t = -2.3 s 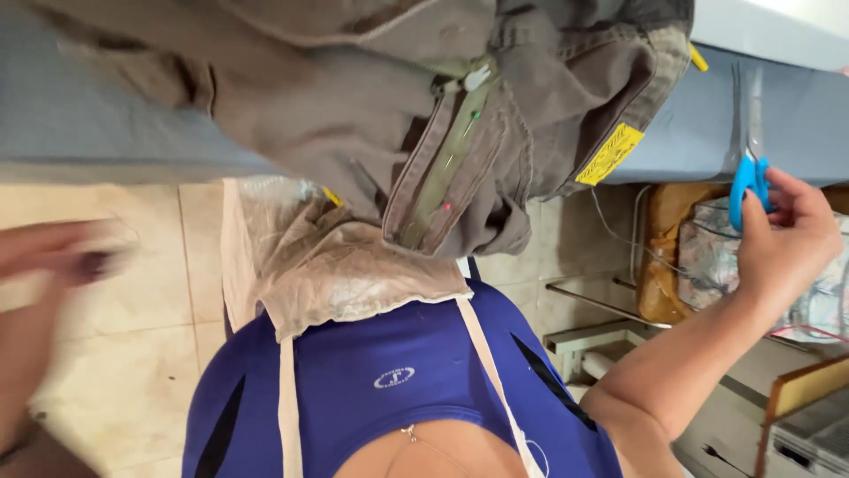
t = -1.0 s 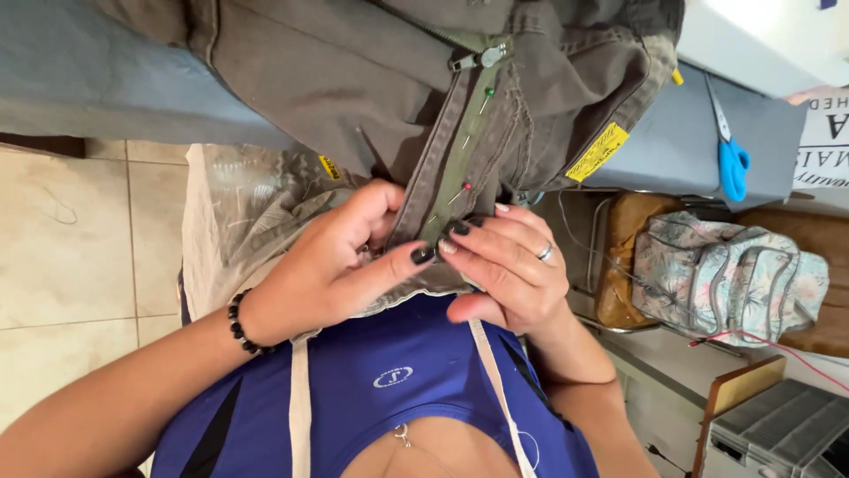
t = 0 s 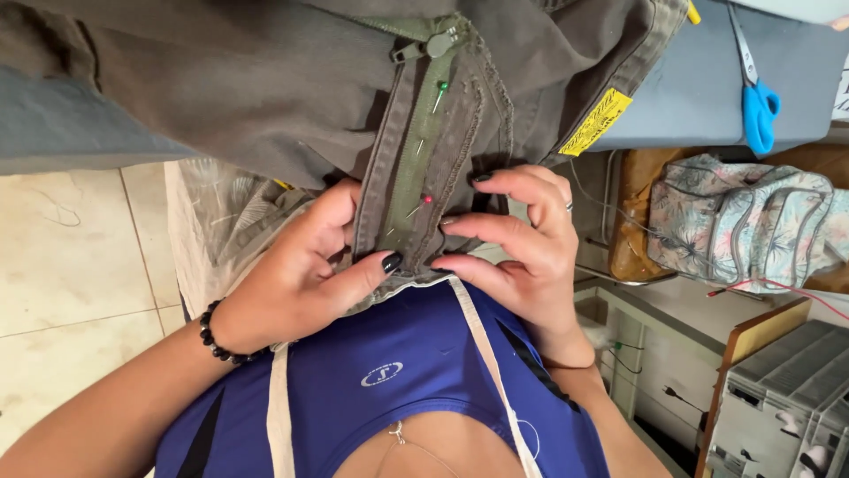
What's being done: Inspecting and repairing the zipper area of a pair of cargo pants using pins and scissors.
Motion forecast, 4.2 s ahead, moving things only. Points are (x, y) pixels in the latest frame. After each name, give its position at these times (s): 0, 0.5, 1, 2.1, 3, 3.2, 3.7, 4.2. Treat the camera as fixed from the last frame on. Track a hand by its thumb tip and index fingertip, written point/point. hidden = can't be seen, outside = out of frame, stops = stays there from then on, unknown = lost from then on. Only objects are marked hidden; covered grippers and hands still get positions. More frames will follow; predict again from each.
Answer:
olive-grey cargo pants: (385, 93) (370, 98) (403, 103) outside outside outside outside outside
left hand: (390, 259)/(401, 215) (391, 271)/(409, 211) (361, 316)/(382, 238) (501, 60)/(532, 45) (503, 133)/(473, 68) (581, 106)/(561, 72) (617, 81)/(595, 94) (580, 91)/(574, 124)
right hand: (437, 262)/(452, 225) (448, 264)/(450, 257) (634, 191)/(634, 186) (709, 212)/(670, 182) (643, 139)/(631, 95) (653, 133)/(678, 94) (643, 139)/(609, 133) (705, 189)/(669, 184)

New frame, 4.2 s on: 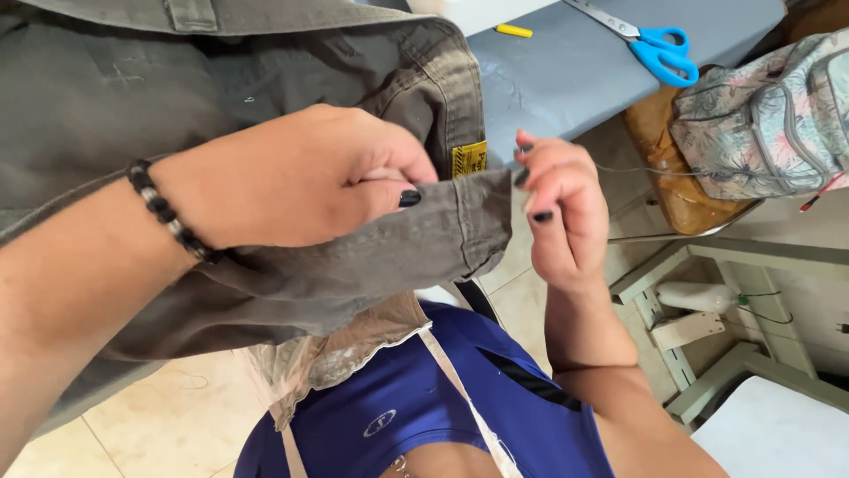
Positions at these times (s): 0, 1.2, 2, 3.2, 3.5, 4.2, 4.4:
olive-grey cargo pants: (245, 126) (277, 121) (285, 116) (280, 128) (303, 127) (328, 133) (282, 145)
blue-handled scissors: (637, 37) (637, 37) (637, 37) (660, 87) (535, 286) (504, 239) (539, 237)
left hand: (400, 189)/(422, 205) (450, 181)/(450, 145) (479, 164)/(476, 179) (490, 166)/(497, 175) (496, 145)/(505, 156) (523, 146)/(527, 163) (492, 94)/(497, 107)
right hand: (548, 207)/(528, 209) (482, 210)/(490, 213) (674, 171)/(616, 168) (683, 133)/(697, 105) (559, 304)/(566, 255) (531, 265)/(536, 228) (565, 274)/(562, 223)

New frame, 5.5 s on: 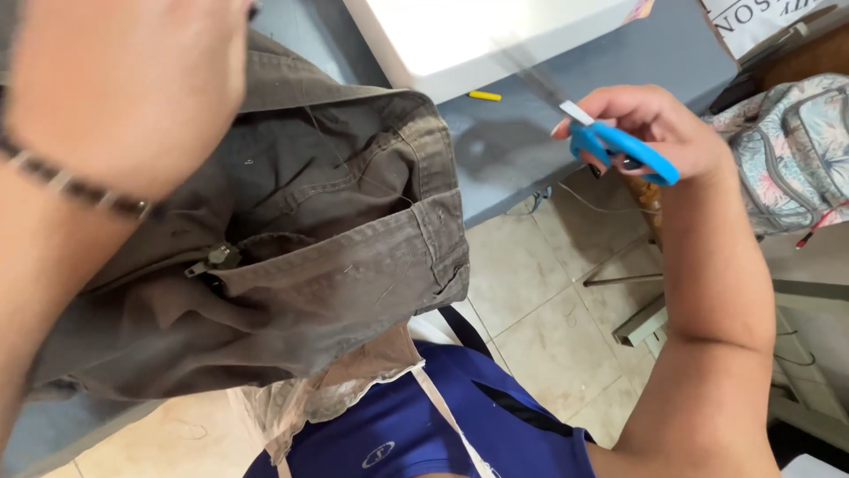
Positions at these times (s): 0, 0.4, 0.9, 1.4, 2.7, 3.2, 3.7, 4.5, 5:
olive-grey cargo pants: (265, 226) (251, 228) (223, 300) (220, 310) (260, 243) (260, 251) (280, 233) (258, 234) (213, 219)
blue-handled scissors: (584, 125) (496, 188) (520, 304) (467, 348) (479, 322) (476, 302) (468, 296) (538, 288) (543, 183)
right hand: (627, 164)/(560, 135) (478, 254)/(470, 198) (478, 363)/(480, 305) (476, 388)/(460, 345) (490, 358)/(470, 323) (494, 320)/(490, 283) (495, 315)/(481, 274) (518, 346)/(498, 288) (532, 234)/(502, 174)

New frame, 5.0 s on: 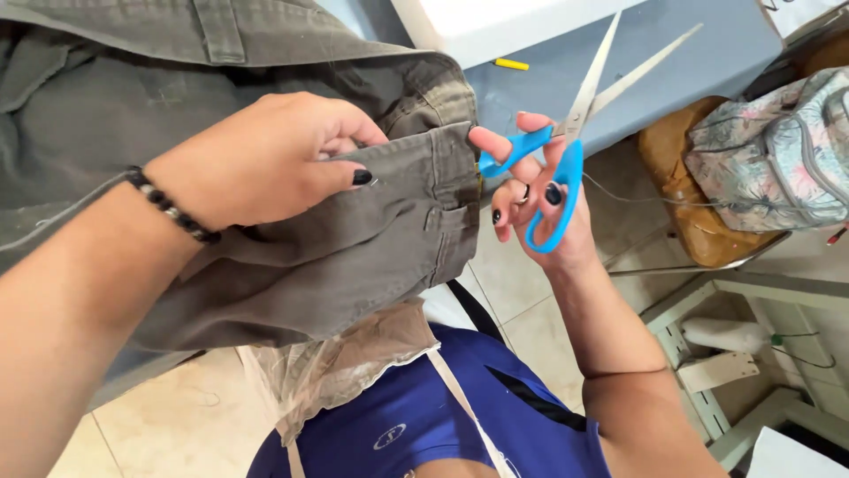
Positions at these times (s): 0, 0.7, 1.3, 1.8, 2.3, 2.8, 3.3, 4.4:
olive-grey cargo pants: (232, 159) (250, 175) (247, 174) (261, 178) (274, 178) (244, 159) (253, 155) (246, 160)
blue-handled scissors: (568, 137) (522, 260) (496, 231) (524, 238) (509, 239) (504, 233) (496, 230) (546, 223)
left hand: (352, 171)/(379, 162) (387, 144)/(377, 138) (380, 145)/(383, 176) (377, 140)/(397, 178) (305, 430)/(316, 398) (412, 162)/(393, 157) (399, 154)/(419, 128) (402, 108)/(407, 119)
right hand: (555, 186)/(524, 129) (556, 293)/(505, 289) (533, 266)/(482, 263) (562, 268)/(505, 269) (537, 274)/(491, 261) (526, 273)/(484, 254) (527, 269)/(480, 250) (562, 264)/(513, 238)

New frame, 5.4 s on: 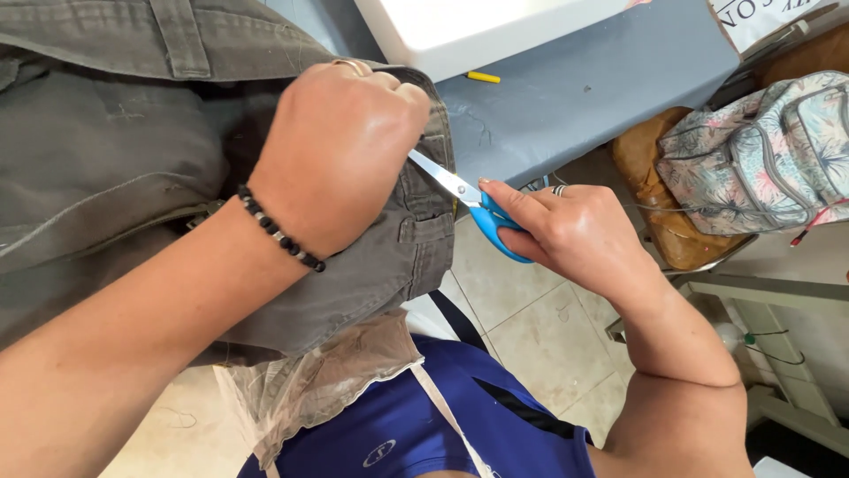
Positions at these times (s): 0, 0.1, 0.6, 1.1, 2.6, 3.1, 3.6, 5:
olive-grey cargo pants: (212, 173) (208, 175) (219, 178) (219, 169) (265, 203) (256, 206) (250, 215) (105, 215)
blue-handled scissors: (475, 199) (473, 199) (465, 201) (458, 196) (573, 90) stops
left hand: (374, 142)/(378, 146) (371, 136)/(364, 147) (419, 139)/(433, 136) (411, 112)/(424, 120) (401, 245)/(416, 227) (401, 243)/(409, 229) (398, 249)/(405, 233) (135, 295)/(171, 320)
right hand: (504, 221)/(491, 186) (504, 226)/(488, 188) (490, 227)/(477, 184) (481, 218)/(474, 179) (614, 102)/(606, 95) (427, 214)/(424, 194) (507, 187)/(508, 193) (423, 197)/(430, 197)

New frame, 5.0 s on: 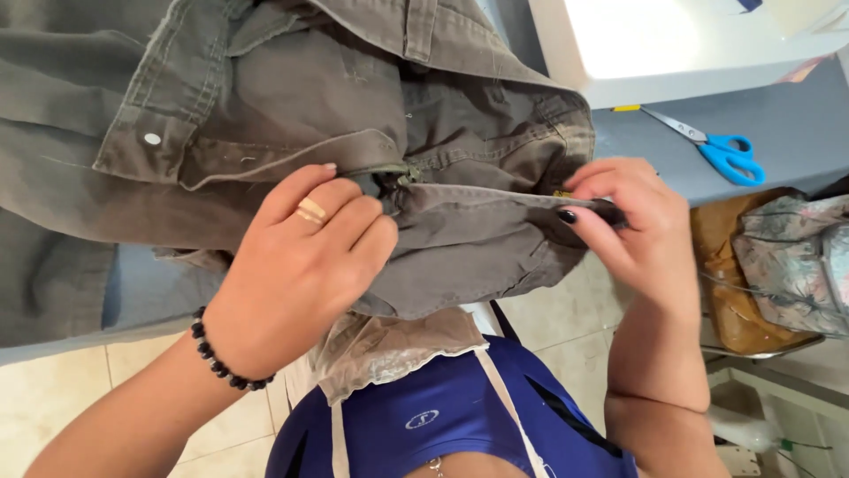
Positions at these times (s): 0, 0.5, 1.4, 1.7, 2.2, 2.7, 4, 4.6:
olive-grey cargo pants: (318, 146) (319, 158) (318, 190) (318, 183) (314, 182) (302, 184) (307, 182) (332, 186)
left hand: (349, 216)/(363, 246) (342, 252)/(354, 246) (394, 292)/(358, 291) (358, 285)/(371, 292) (237, 318)/(234, 284) (291, 268)/(329, 269) (264, 328)/(280, 331) (375, 296)/(390, 249)
right hand: (569, 201)/(575, 203) (578, 210)/(583, 207) (604, 221)/(613, 190) (608, 222)/(618, 189) (613, 227)/(620, 194) (611, 237)/(621, 205) (608, 238)/(618, 206) (510, 427)/(484, 376)

